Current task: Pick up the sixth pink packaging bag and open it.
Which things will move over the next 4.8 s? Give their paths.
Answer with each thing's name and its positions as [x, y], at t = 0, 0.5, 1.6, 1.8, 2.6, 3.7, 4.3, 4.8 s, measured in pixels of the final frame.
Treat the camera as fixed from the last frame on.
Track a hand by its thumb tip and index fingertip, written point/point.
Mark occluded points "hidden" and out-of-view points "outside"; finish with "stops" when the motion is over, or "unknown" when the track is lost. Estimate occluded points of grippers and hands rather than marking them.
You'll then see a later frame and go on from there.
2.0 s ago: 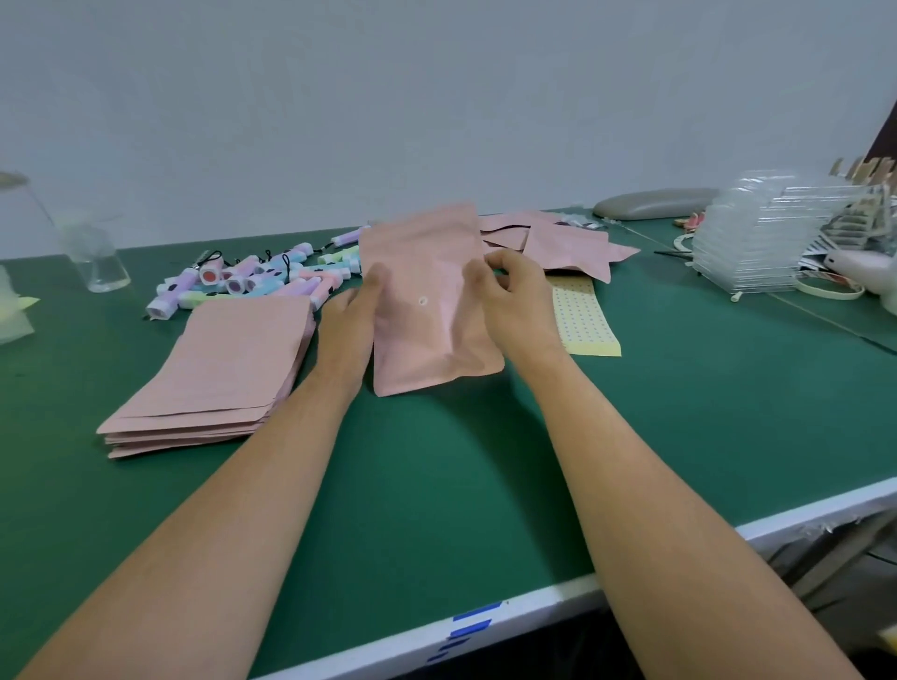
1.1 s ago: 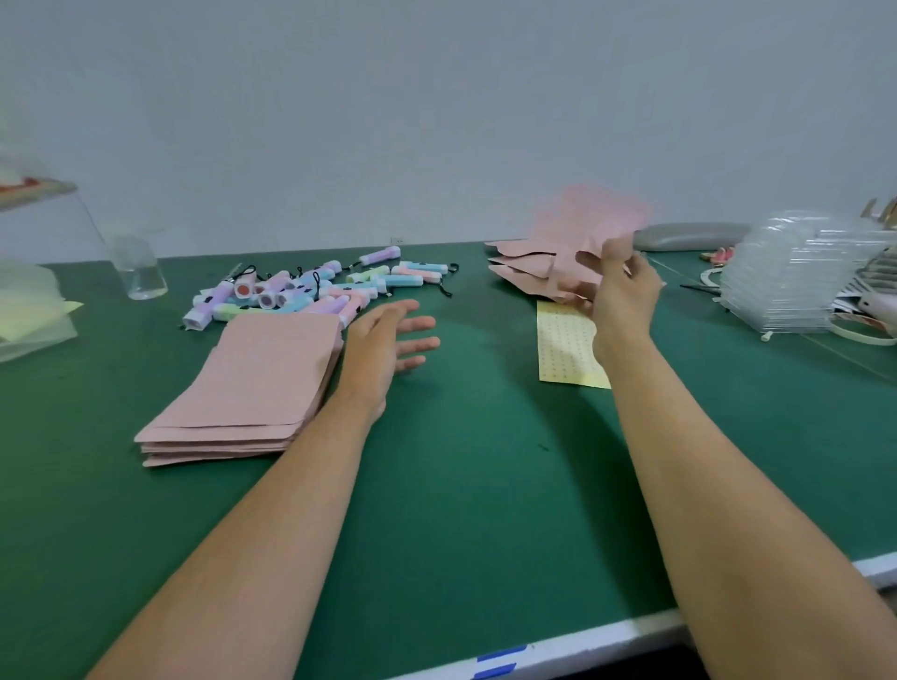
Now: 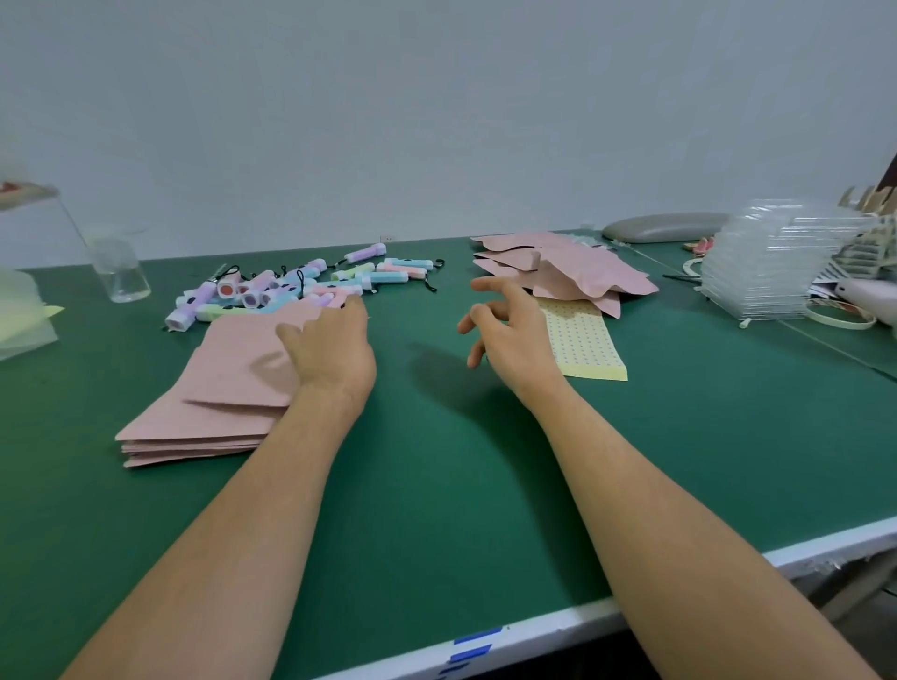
pink packaging bag: [259, 353] [417, 311] [475, 272] [460, 277] [449, 289] [472, 296] [492, 287] [508, 293]
left hand: [336, 340]/[354, 311] [448, 342]/[457, 325] [433, 319]/[439, 312] [452, 325]/[450, 326] [453, 330]/[453, 334] [440, 323]/[449, 307] [437, 322]/[438, 326] [438, 331]/[446, 324]
right hand: [483, 312]/[471, 289] [487, 326]/[470, 328] [427, 307]/[443, 301] [447, 300]/[447, 313] [461, 312]/[445, 333] [454, 314]/[443, 327] [451, 312]/[450, 324] [443, 320]/[457, 330]

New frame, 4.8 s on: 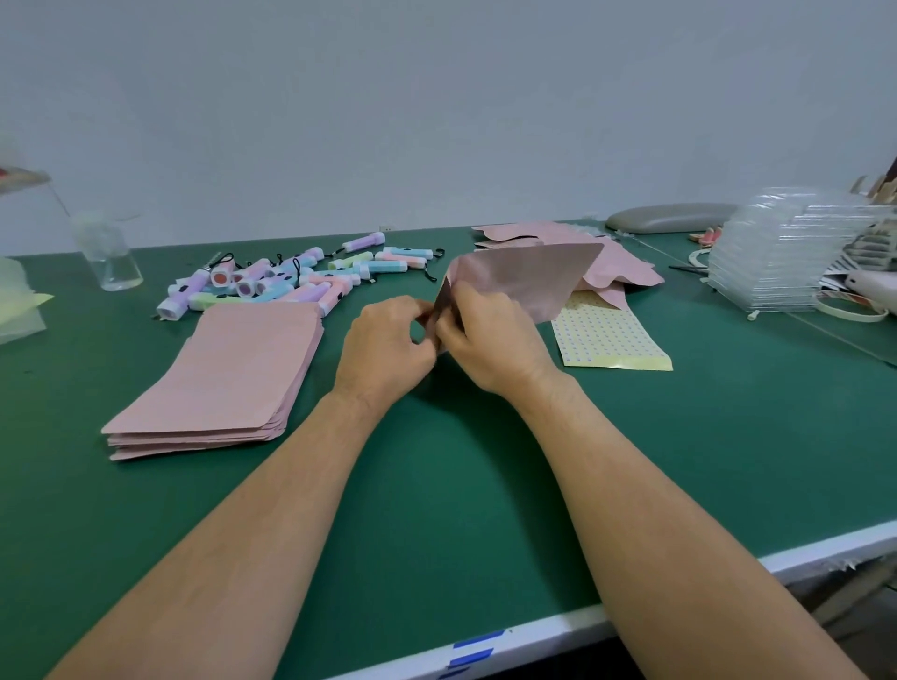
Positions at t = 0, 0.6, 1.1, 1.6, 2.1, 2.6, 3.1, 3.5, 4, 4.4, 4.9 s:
pink packaging bag: [512, 280] [504, 283] [486, 274] [441, 303] [453, 282] [455, 284] [446, 269] [435, 285] [449, 278] [448, 278] [438, 269]
left hand: [438, 321]/[446, 314] [431, 318]/[444, 310] [451, 322]/[443, 323] [411, 317]/[420, 305] [406, 318]/[406, 268] [438, 306]/[435, 268] [428, 311]/[432, 259] [404, 315]/[416, 284] [437, 322]/[414, 280] [431, 320]/[413, 286] [424, 331]/[429, 332]
right hand: [444, 310]/[458, 320] [446, 305]/[463, 338] [452, 304]/[473, 336] [453, 326]/[472, 353] [480, 322]/[484, 342] [476, 299]/[484, 336] [461, 311]/[477, 341] [467, 323]/[481, 339] [485, 317]/[497, 334] [486, 316]/[500, 331] [456, 309]/[490, 318]

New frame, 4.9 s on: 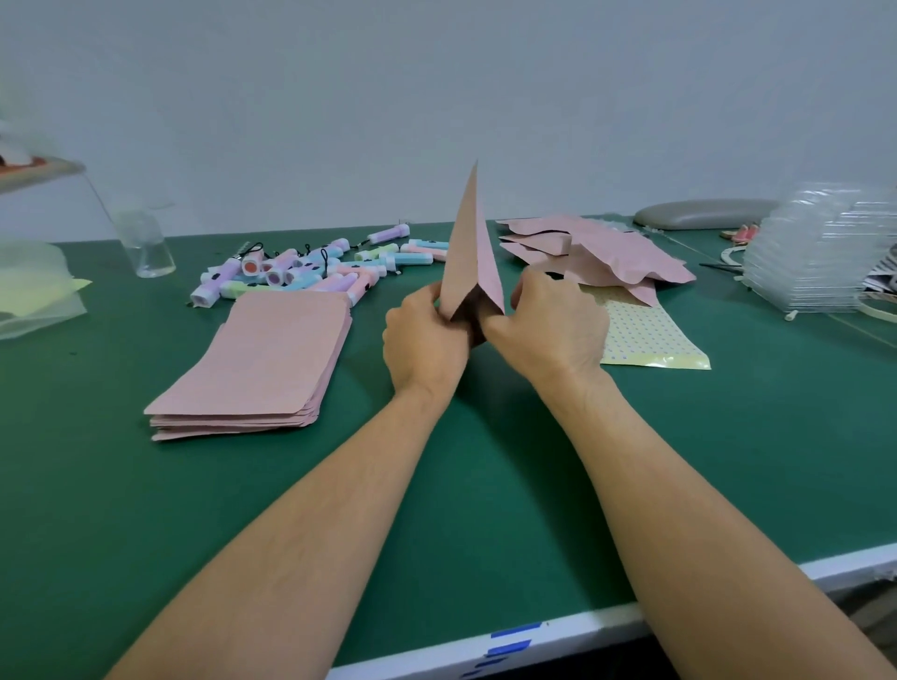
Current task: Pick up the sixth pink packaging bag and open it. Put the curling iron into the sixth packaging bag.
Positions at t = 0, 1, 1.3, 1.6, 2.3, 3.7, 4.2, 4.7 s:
pink packaging bag: [471, 261] [481, 274] [488, 276] [484, 272] [491, 283] [479, 298] stops
small pink curling iron with black loop: hidden hidden hidden hidden hidden [479, 275] [479, 259] [499, 267]
left hand: [454, 324]/[459, 324] [435, 308]/[437, 248] [467, 290]/[449, 247] [436, 269]/[437, 247] [389, 321]/[371, 245] [450, 271]/[463, 293] [458, 268]/[465, 297] [494, 280]/[492, 254]
right hand: [487, 302]/[521, 311] [491, 299]/[524, 323] [485, 286]/[517, 319] [502, 269]/[523, 310] [516, 292]/[528, 326] [508, 291]/[499, 273] [480, 283]/[480, 277] [494, 267]/[501, 265]

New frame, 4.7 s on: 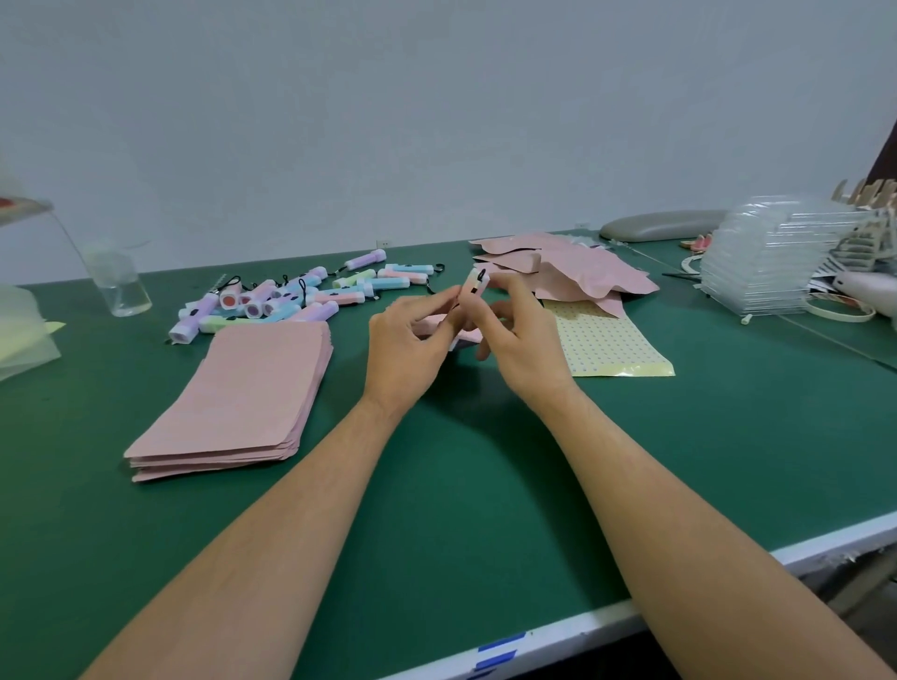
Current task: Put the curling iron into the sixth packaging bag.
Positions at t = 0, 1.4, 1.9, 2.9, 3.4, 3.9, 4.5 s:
pink packaging bag: [446, 331] [446, 331] [444, 316] [459, 322] [447, 317] [460, 322] [456, 316]
small pink curling iron with black loop: [471, 292] [484, 320] [489, 312] [492, 308] [457, 318] [453, 323] [448, 329]
left hand: [466, 304]/[464, 280] [452, 327]/[434, 285] [442, 321]/[435, 295] [441, 295]/[453, 298] [423, 290]/[431, 310] [440, 296]/[450, 296] [421, 285]/[431, 305]
right hand: [465, 293]/[472, 289] [491, 287]/[495, 294] [498, 281]/[505, 287] [475, 310]/[498, 302] [502, 318]/[482, 300] [460, 352]/[458, 347] [509, 311]/[497, 292]

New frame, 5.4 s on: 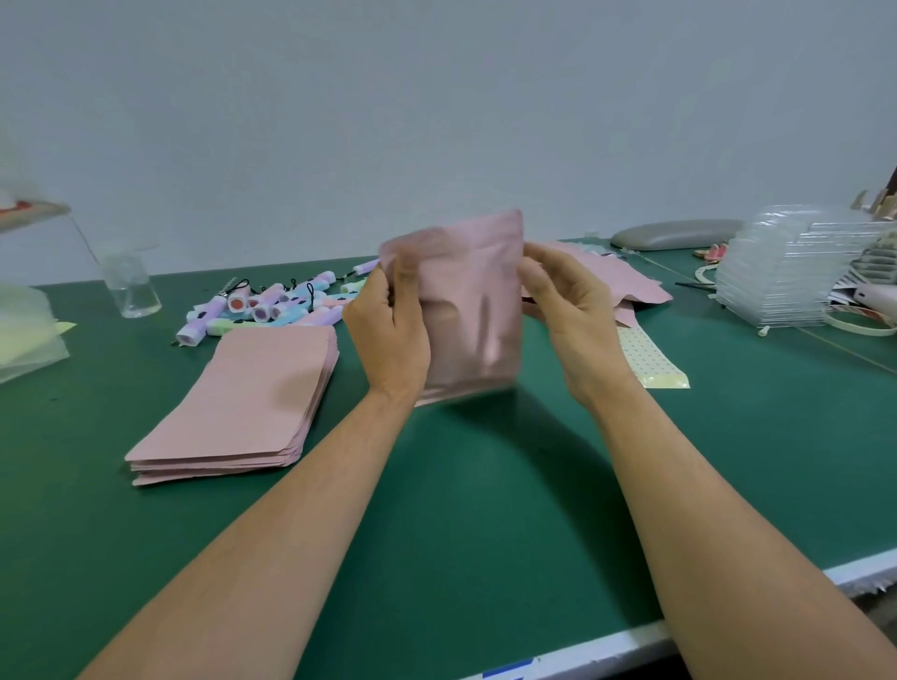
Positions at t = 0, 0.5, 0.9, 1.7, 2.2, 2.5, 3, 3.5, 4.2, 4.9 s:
pink packaging bag: [460, 308] [454, 342] [458, 345] [472, 379] [466, 395] [455, 406] [460, 406] [465, 408] [472, 421] [470, 407]
left hand: [408, 245]/[403, 305] [368, 271]/[376, 324] [378, 287]/[395, 326] [430, 309]/[438, 342] [457, 334]/[445, 323] [456, 332]/[442, 309] [456, 329]/[448, 312] [445, 330]/[455, 326] [467, 345]/[461, 323] [454, 322]/[445, 359]
right hand: [524, 271]/[514, 260] [481, 330]/[492, 366] [479, 341]/[514, 371] [512, 296]/[504, 328] [499, 321]/[513, 350] [487, 325]/[485, 344] [486, 334]/[500, 346] [489, 331]/[510, 300] [471, 349]/[492, 305] [484, 335]/[512, 302]

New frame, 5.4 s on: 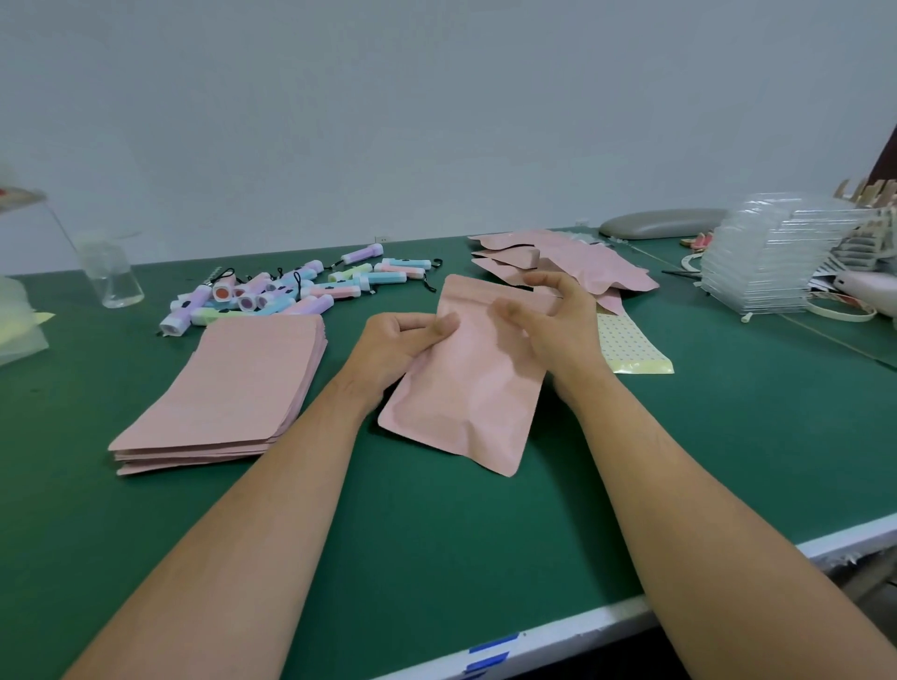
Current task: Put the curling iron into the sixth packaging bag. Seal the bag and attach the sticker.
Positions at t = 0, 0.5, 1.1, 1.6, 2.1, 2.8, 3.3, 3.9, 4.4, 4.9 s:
pink packaging bag: [472, 372] [457, 356] [446, 340] [448, 342] [448, 345] [448, 351] [457, 364] stops
yellow sticker sheet: [625, 342] [625, 342] [545, 326] [544, 319] [547, 313] [547, 306] [501, 313] [485, 318] [489, 318] [524, 327]
left hand: [458, 320]/[459, 333] [427, 312]/[428, 310] [398, 303]/[397, 304] [406, 306]/[401, 304] [408, 305]/[401, 303] [404, 310]/[389, 303] [483, 332]/[484, 339] [464, 327]/[472, 347] [462, 325]/[470, 350] [457, 332]/[450, 325]
right hand: [496, 302]/[521, 280] [541, 291]/[554, 299] [559, 334]/[537, 314] [530, 345]/[535, 344] [535, 332]/[541, 337] [542, 322]/[539, 333] [501, 323]/[503, 333] [468, 337]/[479, 343] [472, 343]/[484, 344] [533, 326]/[531, 329]

